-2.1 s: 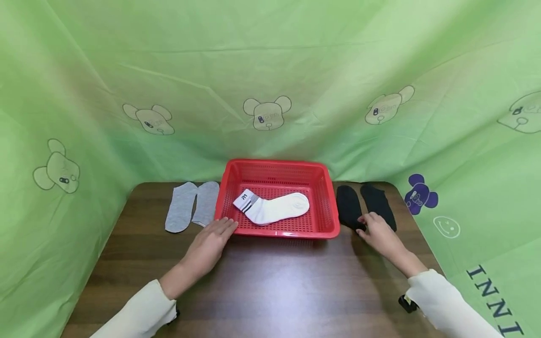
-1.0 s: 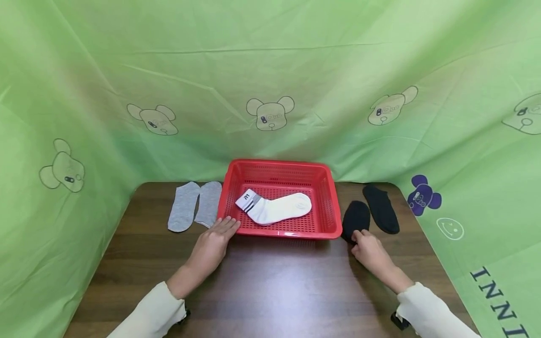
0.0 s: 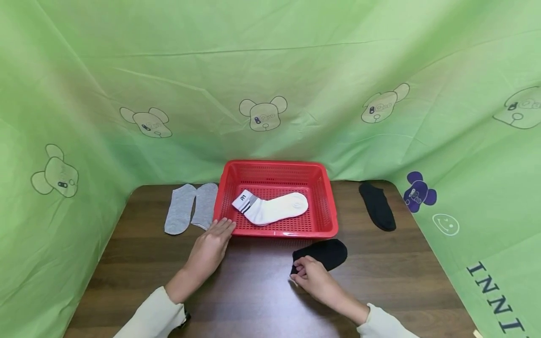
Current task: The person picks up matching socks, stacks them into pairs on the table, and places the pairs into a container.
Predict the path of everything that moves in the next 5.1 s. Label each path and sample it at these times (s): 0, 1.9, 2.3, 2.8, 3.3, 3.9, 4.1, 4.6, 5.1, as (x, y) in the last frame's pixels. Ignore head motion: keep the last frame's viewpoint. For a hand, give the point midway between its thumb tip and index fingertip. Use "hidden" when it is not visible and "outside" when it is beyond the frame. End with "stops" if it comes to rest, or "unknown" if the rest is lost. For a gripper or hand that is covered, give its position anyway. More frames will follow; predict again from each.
black ankle sock: (321, 255) (317, 261) (307, 266) (291, 272) (281, 252) (272, 205) (269, 197) (268, 201) (271, 205)
left hand: (236, 232) (301, 266) (290, 264) (270, 271) (256, 248) (247, 203) (246, 192) (248, 197) (245, 202)

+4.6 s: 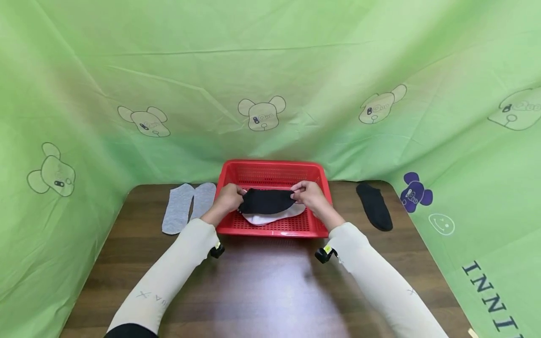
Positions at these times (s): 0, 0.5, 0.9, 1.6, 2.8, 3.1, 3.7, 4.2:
black ankle sock: (374, 206) (374, 206) (374, 206) (374, 206) (371, 206) (369, 212) (362, 232) (341, 251)
left hand: (246, 197) (243, 202) (247, 206) (250, 205) (228, 233) stops
right hand: (297, 194) (300, 202) (301, 205) (309, 194) (384, 228) (380, 234) (357, 252) (325, 268)

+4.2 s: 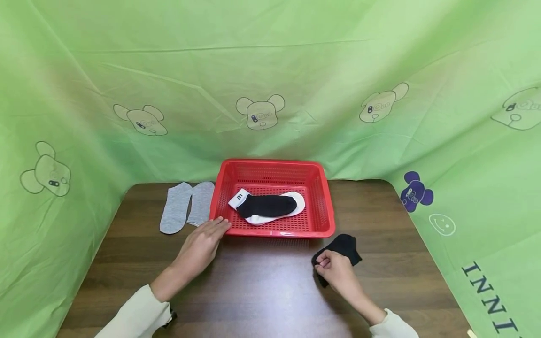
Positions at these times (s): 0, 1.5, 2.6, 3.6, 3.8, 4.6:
black ankle sock: (340, 252) (305, 264) (300, 267) (283, 267) (278, 267) (274, 267)
left hand: (229, 231) (286, 267) (302, 263) (283, 260) (272, 254) (252, 271)
right hand: (324, 269) (333, 256) (314, 258) (288, 273) (289, 278) (303, 261)

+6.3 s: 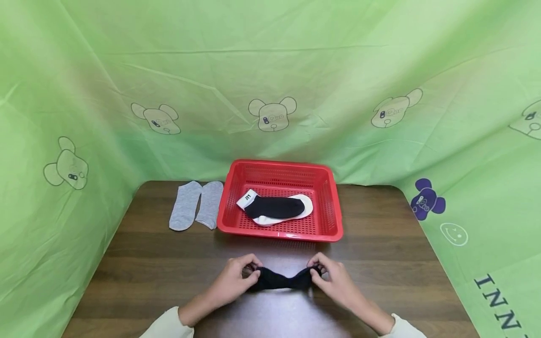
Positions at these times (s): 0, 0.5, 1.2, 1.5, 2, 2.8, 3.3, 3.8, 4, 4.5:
black ankle sock: (283, 280) (282, 276) (281, 280) (278, 270) (279, 214) (275, 201) stops
left hand: (267, 274) (262, 266) (259, 280) (256, 270) (254, 213) (253, 197) (252, 206) (249, 202) (221, 212) (216, 227)
right hand: (314, 272) (313, 266) (314, 277) (315, 269) (319, 213) (306, 194) (306, 201) (316, 205) (327, 226) (336, 242)

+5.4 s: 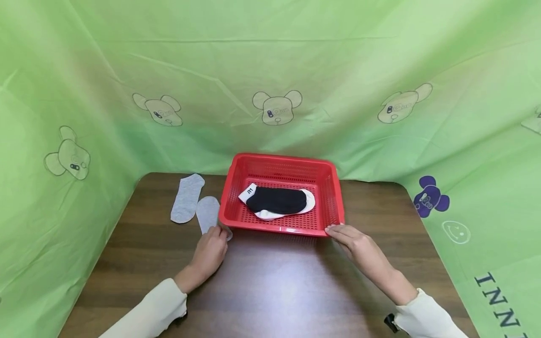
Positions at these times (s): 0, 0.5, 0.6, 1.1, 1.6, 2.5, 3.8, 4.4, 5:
gray ankle sock: (210, 217) (225, 254) (233, 257) (261, 261) (272, 262) (275, 262) (283, 265) (290, 265) (289, 262)
left hand: (228, 240) (267, 257) (276, 258) (299, 263) (256, 274) (257, 262) (263, 258) (273, 261) (303, 262)
right hand: (337, 238) (337, 238) (337, 238) (335, 240) (304, 276) (303, 269) (313, 260) (315, 257) (302, 255)

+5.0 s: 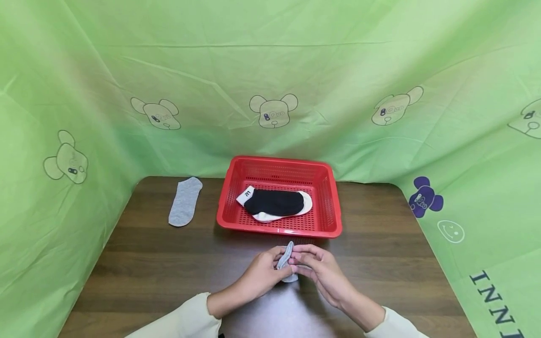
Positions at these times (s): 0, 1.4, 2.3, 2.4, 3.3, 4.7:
gray ankle sock: (287, 261) (277, 265) (279, 255) stops
left hand: (300, 262) (261, 253) (255, 251) (255, 251) (251, 251) (184, 226)
right hand: (299, 256) (308, 271) (313, 253) (313, 253) (311, 252) (331, 239)

